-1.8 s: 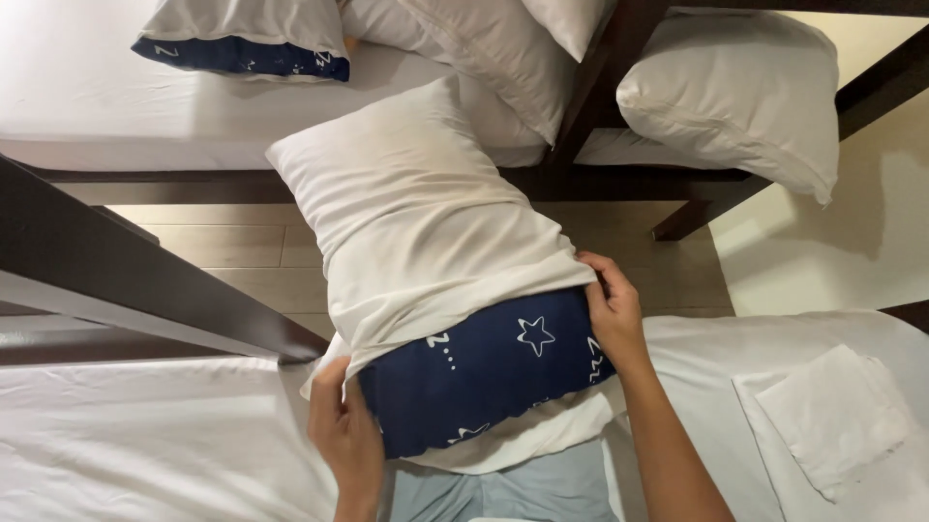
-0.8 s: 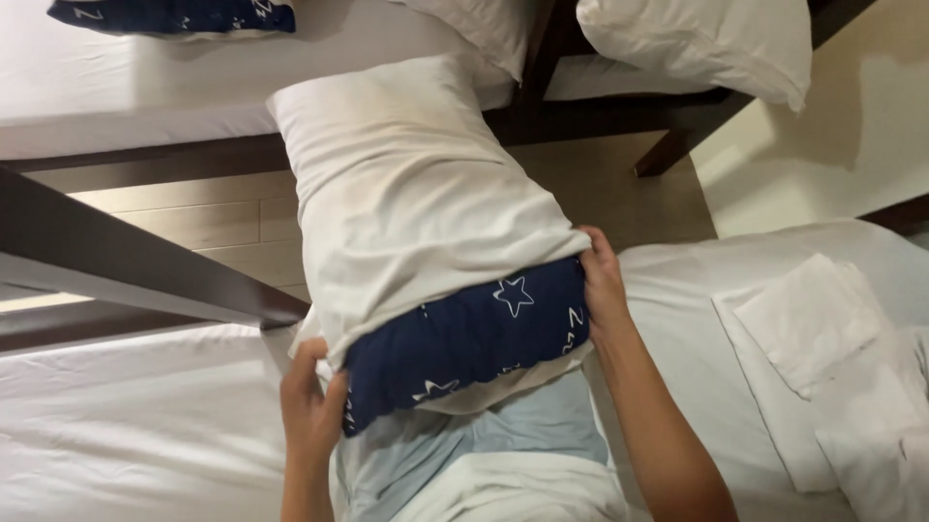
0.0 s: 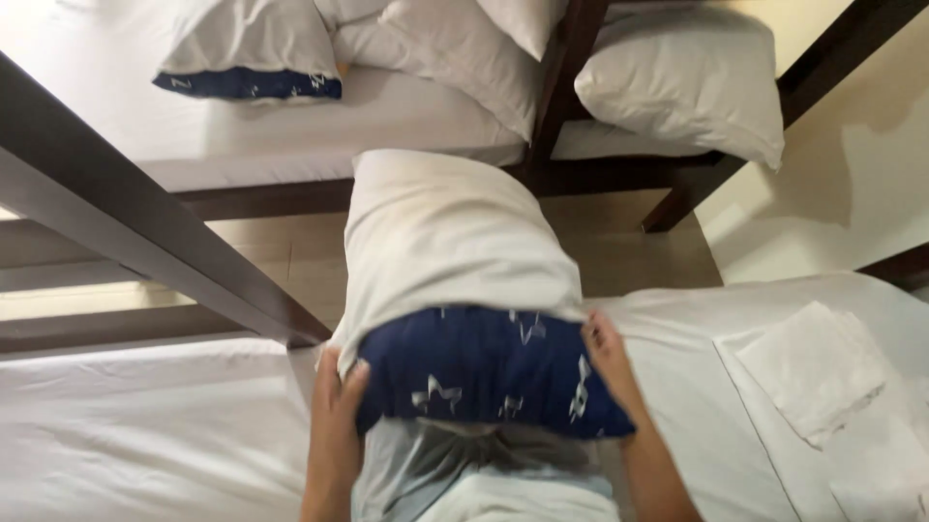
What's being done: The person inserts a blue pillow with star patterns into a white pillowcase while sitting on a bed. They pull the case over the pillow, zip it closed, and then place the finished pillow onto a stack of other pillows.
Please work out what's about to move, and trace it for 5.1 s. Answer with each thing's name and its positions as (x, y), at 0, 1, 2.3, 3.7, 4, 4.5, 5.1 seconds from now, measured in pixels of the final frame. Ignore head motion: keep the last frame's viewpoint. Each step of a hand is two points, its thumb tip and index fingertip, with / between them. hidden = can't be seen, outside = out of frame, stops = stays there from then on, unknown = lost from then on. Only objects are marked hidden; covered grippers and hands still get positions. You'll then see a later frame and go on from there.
white zippered pillowcase: (453, 246) (407, 219) (397, 260) (401, 239) (408, 263) (392, 234) (378, 211)
blue star-patterned pillow: (486, 370) (448, 335) (311, 404) hidden hidden hidden hidden
left hand: (365, 373)/(363, 364) (344, 369)/(344, 394) (470, 376)/(462, 351) (383, 378)/(404, 325) (352, 443)/(369, 391) (334, 304)/(286, 266) (348, 360)/(331, 341)
right hand: (584, 328)/(588, 315) (540, 310)/(534, 296) (532, 384)/(524, 369) (451, 298)/(442, 276) (502, 317)/(494, 315) (509, 190)/(503, 172) (508, 320)/(513, 281)

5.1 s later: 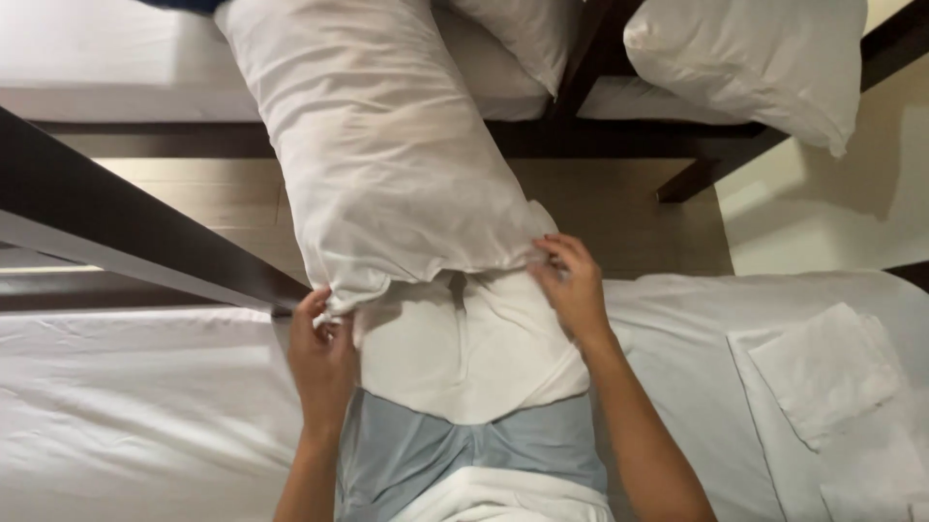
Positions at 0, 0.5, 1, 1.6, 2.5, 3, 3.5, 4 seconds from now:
white zippered pillowcase: (389, 145) (394, 157) (384, 152) (370, 146) (368, 151) (375, 149) (381, 140) (382, 144)
left hand: (348, 313)/(330, 290) (330, 337)/(313, 343) (542, 275)/(528, 258) (594, 252)/(588, 245) (566, 246)/(569, 243) (556, 247)/(557, 236) (552, 242)/(550, 246) (561, 244)/(552, 247)
right hand: (522, 281)/(532, 240) (540, 264)/(552, 243) (581, 254)/(577, 234) (591, 253)/(590, 241) (584, 250)/(566, 246) (568, 246)/(565, 231) (558, 257)/(555, 236) (571, 245)/(566, 230)

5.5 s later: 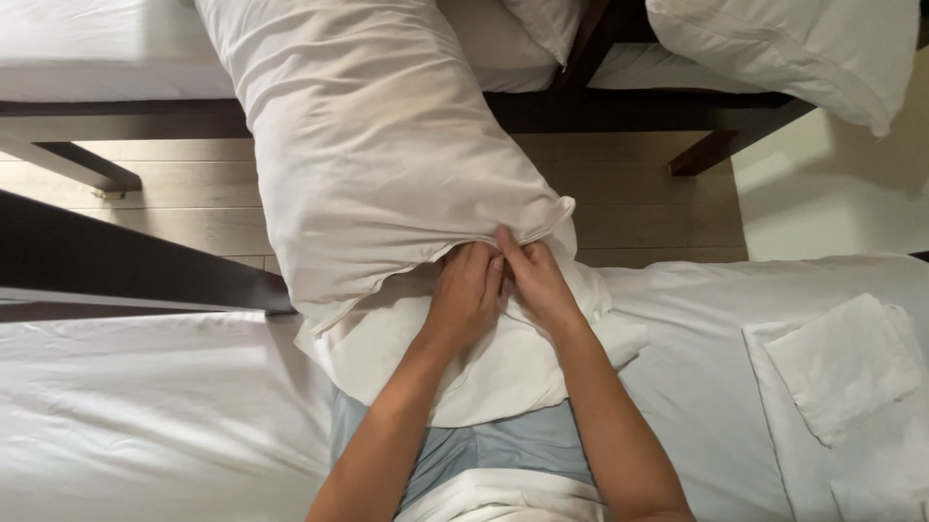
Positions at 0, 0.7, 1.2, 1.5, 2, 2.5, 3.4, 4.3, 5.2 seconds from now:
white zippered pillowcase: (385, 145) (389, 142) (385, 156) (379, 150) (375, 150) (376, 148) (367, 144) (397, 141) (406, 80)
left hand: (495, 262)/(494, 260) (418, 295)/(412, 278) (472, 304)/(452, 271) (495, 267)/(472, 244) (485, 264)/(477, 259) (466, 269)/(465, 267) (472, 280)/(469, 271) (380, 288)/(379, 287) (374, 163)/(368, 149)
right hand: (496, 237)/(488, 268) (520, 231)/(498, 255) (510, 238)/(492, 241) (504, 237)/(485, 247) (494, 242)/(482, 270) (565, 211)/(548, 227) (571, 264)/(571, 266) (530, 219)/(509, 235) (498, 250)/(527, 162)

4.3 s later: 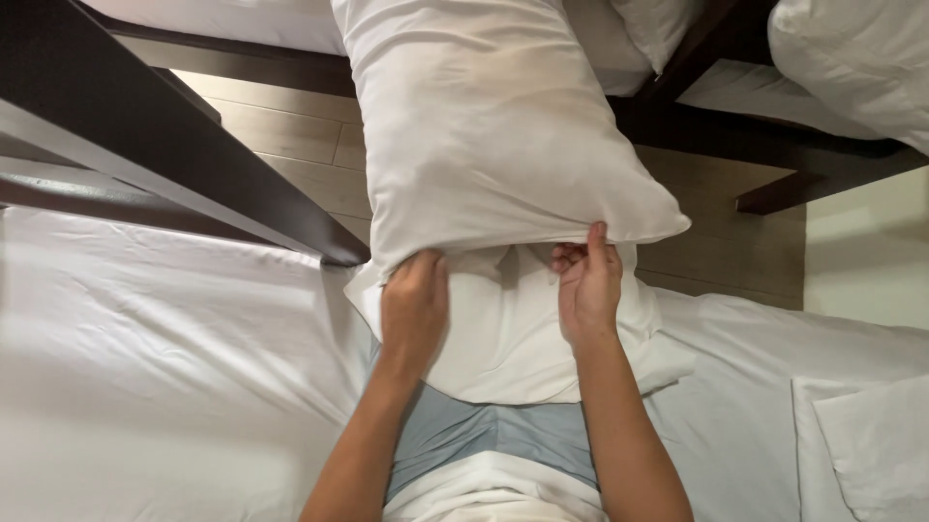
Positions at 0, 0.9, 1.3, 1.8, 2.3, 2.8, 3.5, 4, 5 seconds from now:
white zippered pillowcase: (486, 123) (501, 69) (726, 58) (551, 204) (525, 219) (579, 236) (544, 262) (545, 276) (560, 287)
left hand: (442, 262)/(441, 261) (463, 139)/(453, 127) (819, 86)/outside (558, 194)/(553, 129) (399, 107)/(359, 125) (378, 104)/(414, 94) (474, 228)/(447, 167) unknown
right hand: (599, 222)/(573, 234) (559, 247)/(608, 165) (902, 223)/(894, 209) (742, 213)/(779, 161) (695, 240)/(722, 244) outside (683, 290)/(706, 262) (763, 334)/(741, 331) (703, 412)/(706, 374)

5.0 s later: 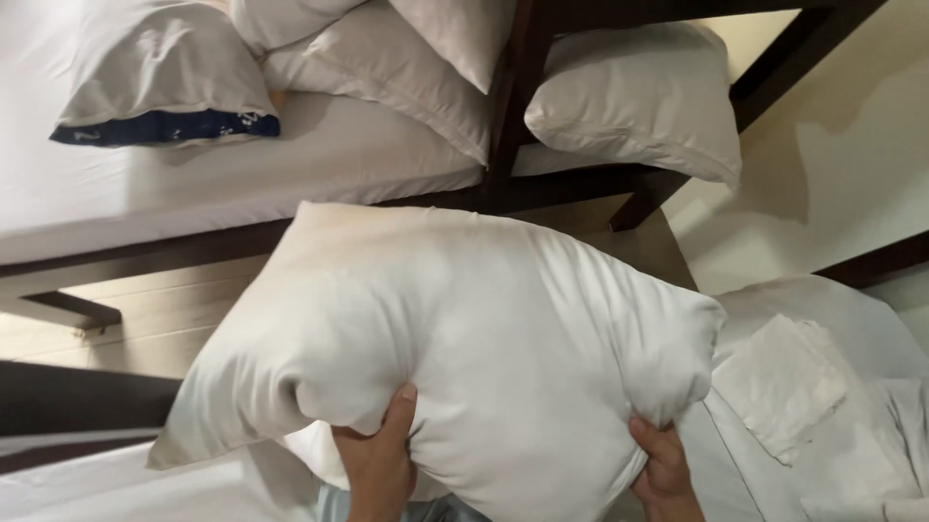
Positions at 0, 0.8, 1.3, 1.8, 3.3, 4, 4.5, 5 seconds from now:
white zippered pillowcase: (464, 355) (350, 344) (105, 65) (60, 116) stops
plain white pillow: hidden hidden hidden hidden outside (577, 329) (336, 342) (367, 369)
left hand: (402, 391)/(355, 363) (306, 377)/(233, 355) (91, 203)/outside (273, 291)/(220, 270) (628, 418)/(648, 367) (396, 306)/(398, 268) (192, 382)/(131, 338) (226, 347)/(167, 330)
right hand: (636, 416)/(632, 376) (462, 345)/(461, 328) (296, 142)/(310, 136) (286, 157)/(286, 153) outside (589, 488)/(611, 452) (387, 366)/(390, 319) (522, 287)/(546, 277)

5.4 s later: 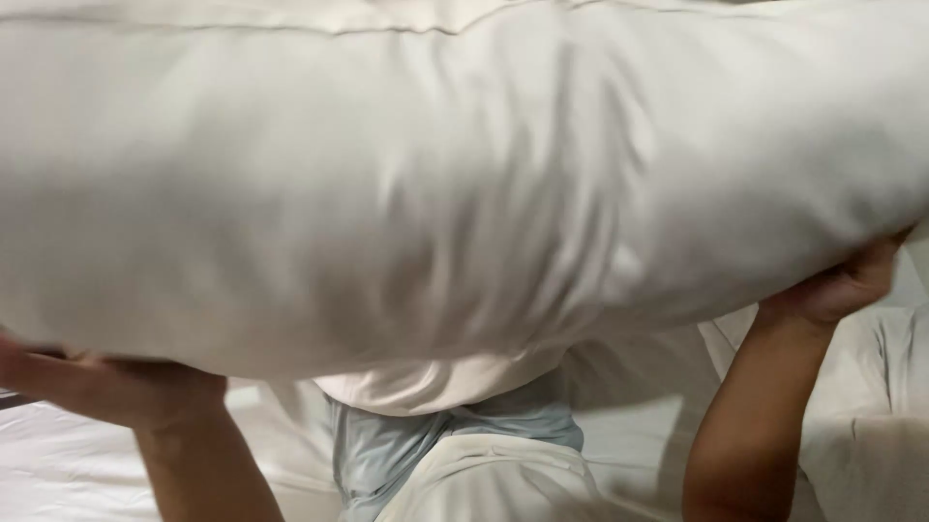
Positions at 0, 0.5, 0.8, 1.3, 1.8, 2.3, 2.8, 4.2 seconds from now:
plain white pillow: (464, 174) (447, 269) (452, 287) (439, 288) (446, 306) (453, 200) (161, 39) hidden
left hand: (217, 285)/(215, 264) (325, 326)/(294, 285) (464, 303)/(434, 246) (292, 311)/(235, 283) (349, 295)/(284, 261) (254, 267)/(136, 230) (204, 171)/(37, 140) (472, 241)/(457, 192)
right hand: (737, 224)/(737, 215) (651, 222)/(652, 196) (504, 256)/(504, 201) (650, 215)/(662, 190) (591, 230)/(615, 205) (702, 246)/(674, 232) (416, 111)/(400, 89) (701, 328)/(715, 320)

